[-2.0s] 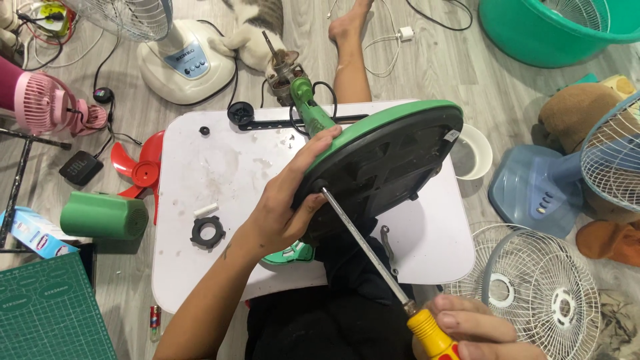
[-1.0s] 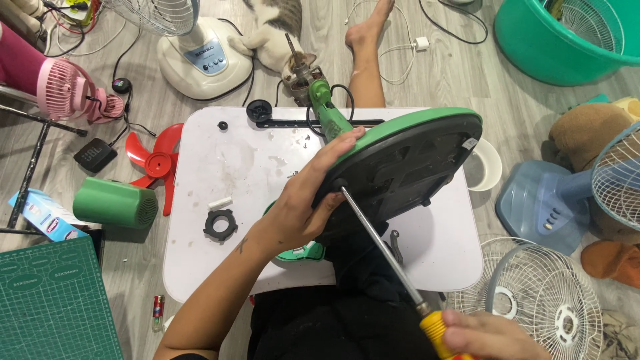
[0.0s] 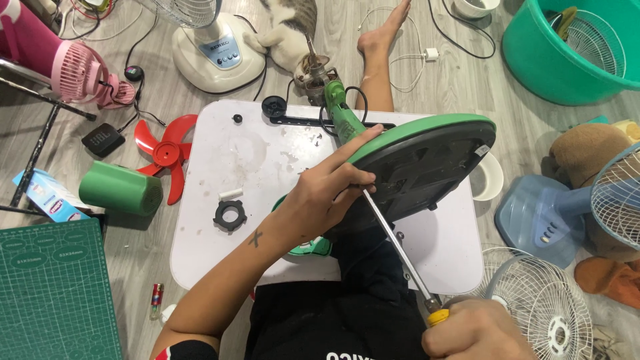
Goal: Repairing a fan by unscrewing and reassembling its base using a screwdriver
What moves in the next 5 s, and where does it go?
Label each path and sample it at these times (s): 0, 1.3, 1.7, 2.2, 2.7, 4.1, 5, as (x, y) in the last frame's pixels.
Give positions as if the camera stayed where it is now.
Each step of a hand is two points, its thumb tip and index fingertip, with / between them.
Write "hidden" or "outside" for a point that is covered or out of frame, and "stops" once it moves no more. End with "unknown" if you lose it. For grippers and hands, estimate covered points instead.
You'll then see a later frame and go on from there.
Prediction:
green fan base with black underside: (415, 168) (416, 164) (414, 167) (413, 168) (409, 168) (404, 157) (421, 119)
screwdriver with yellow and red handle: (423, 288) (426, 284) (412, 290) (405, 295) (403, 300) (422, 269) (453, 214)
left hand: (366, 188)/(365, 181) (378, 203)/(384, 199) (375, 205)/(376, 204) (366, 202)/(377, 210) (362, 202)/(374, 211) (369, 185)/(351, 129) (377, 136)/(374, 83)
right hand: (455, 333)/(439, 322) (435, 315)/(440, 329) (423, 329)/(425, 342) (406, 347)/(415, 323) (405, 347)/(414, 331) (427, 314)/(424, 307) (452, 238)/(463, 255)

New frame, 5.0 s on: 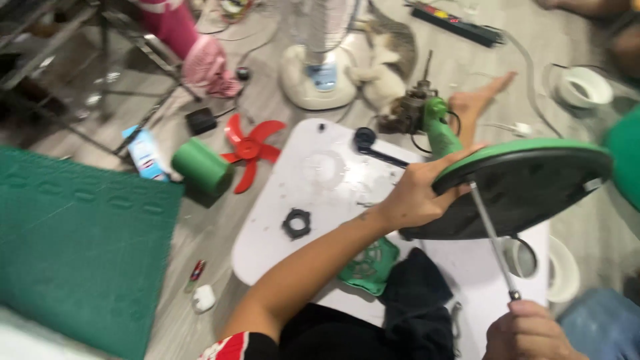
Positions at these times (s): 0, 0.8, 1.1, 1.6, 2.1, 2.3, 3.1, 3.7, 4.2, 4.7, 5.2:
green fan base with black underside: (515, 188) (493, 159) (489, 162) (484, 156) (482, 153) (481, 154) (479, 152) (488, 158) (505, 176) stops
screwdriver with yellow and red handle: (511, 288) (558, 256) (508, 245) (495, 238) (494, 234) (500, 231) (484, 232) (515, 253) (561, 260) (546, 271) (525, 260)
left hand: (461, 191)/(477, 144) (459, 171)/(449, 130) (448, 180)/(438, 128) (439, 173)/(431, 124) (438, 173)/(429, 126) (437, 173)/(430, 127) (433, 170)/(425, 126) (434, 190)/(437, 134) (440, 204)/(464, 142) stops
right hand: (504, 312)/(515, 333) (557, 278)/(568, 290) outside/(557, 340) (598, 345)/(540, 315) (614, 341)/(547, 306) (631, 332)/(561, 302) (592, 332)/(543, 294) (536, 314)/(550, 271) (591, 302)/(586, 260) (580, 314)/(550, 251) (573, 326)/(540, 254)

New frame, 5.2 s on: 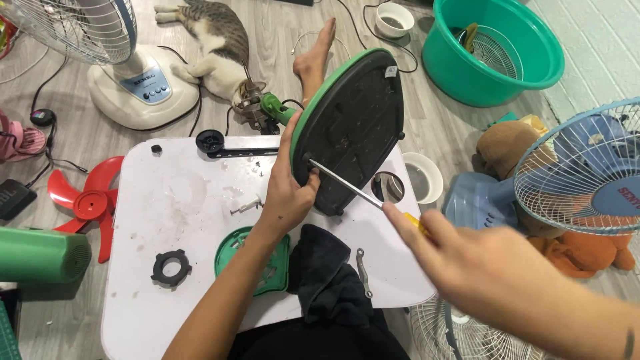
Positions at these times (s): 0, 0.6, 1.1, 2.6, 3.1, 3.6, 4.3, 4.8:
screwdriver with yellow and red handle: (383, 206) (384, 200) (366, 194) (408, 199) (395, 214) (381, 227) (398, 227) (424, 210)
left hand: (308, 181)/(300, 115) (309, 177)/(295, 115) (308, 178)/(295, 117) (317, 177)/(295, 121) (315, 176)/(292, 120) (314, 175)/(290, 120) (316, 178)/(297, 122) (323, 178)/(305, 118)
right hand: (434, 247)/(390, 197) (433, 222)/(375, 184) (433, 233)/(375, 182) (443, 219)/(497, 219) (422, 255)/(476, 258) (408, 282)/(444, 265) (433, 273)/(444, 253) (448, 233)/(419, 212)

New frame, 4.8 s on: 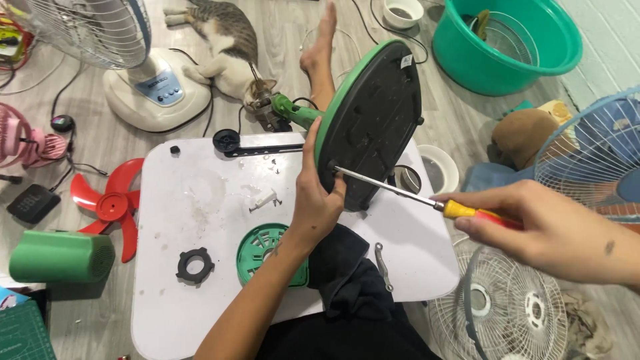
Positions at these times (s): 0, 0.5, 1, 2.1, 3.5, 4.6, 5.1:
screwdriver with yellow and red handle: (440, 206) (430, 221) (426, 217) (405, 209) (397, 198) (440, 217) (428, 210)
right hand: (466, 228)/(434, 208) (445, 244)/(415, 224) (447, 242)/(414, 213) (466, 250)/(413, 203) (471, 223)/(408, 179) (448, 234)/(398, 196) (465, 225)/(393, 180)

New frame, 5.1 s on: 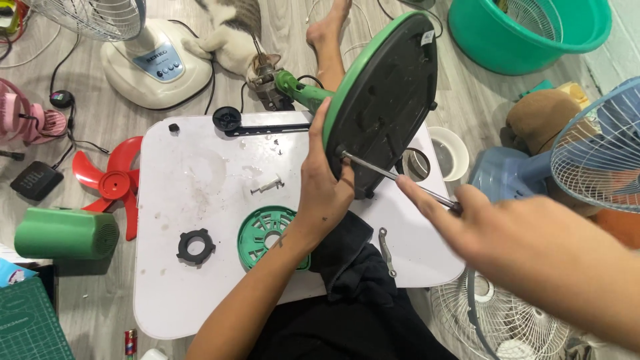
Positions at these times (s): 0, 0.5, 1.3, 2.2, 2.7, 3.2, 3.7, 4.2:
screwdriver with yellow and red handle: (445, 202) (451, 209) (449, 218) (445, 233) (456, 232) (526, 220) (452, 226) (455, 207)
left hand: (343, 167)/(326, 100) (345, 167)/(330, 100) (344, 169)/(331, 101) (345, 163)/(323, 99) (340, 164)/(319, 99) (337, 165)/(313, 101) stops
right hand: (485, 220)/(408, 167) (453, 226)/(409, 184) (450, 233)/(404, 194) (492, 242)/(476, 212) (558, 286)/(488, 262) (612, 290)/(548, 258) (533, 245)/(475, 263) (528, 214)/(480, 242)

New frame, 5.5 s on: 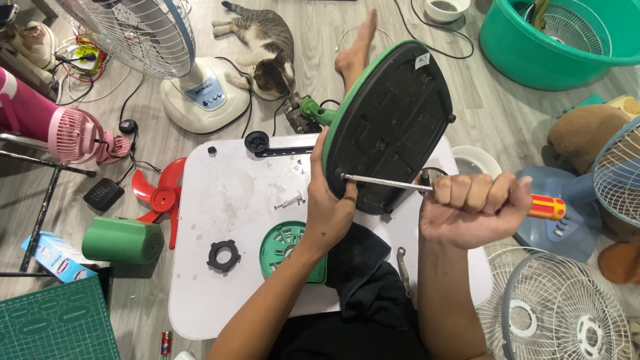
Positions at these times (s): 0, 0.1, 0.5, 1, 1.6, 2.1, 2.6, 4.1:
screwdriver with yellow and red handle: (448, 192) (449, 194) (450, 241) (432, 242) (428, 243) (433, 243) (434, 245) (429, 252)
right hand: (526, 182)/(495, 210) (526, 185)/(494, 212) (523, 317)/(488, 248) (430, 275)/(521, 272) (427, 277)/(515, 291) (447, 275)/(535, 279) (454, 287)/(536, 303) (463, 314)/(497, 309)

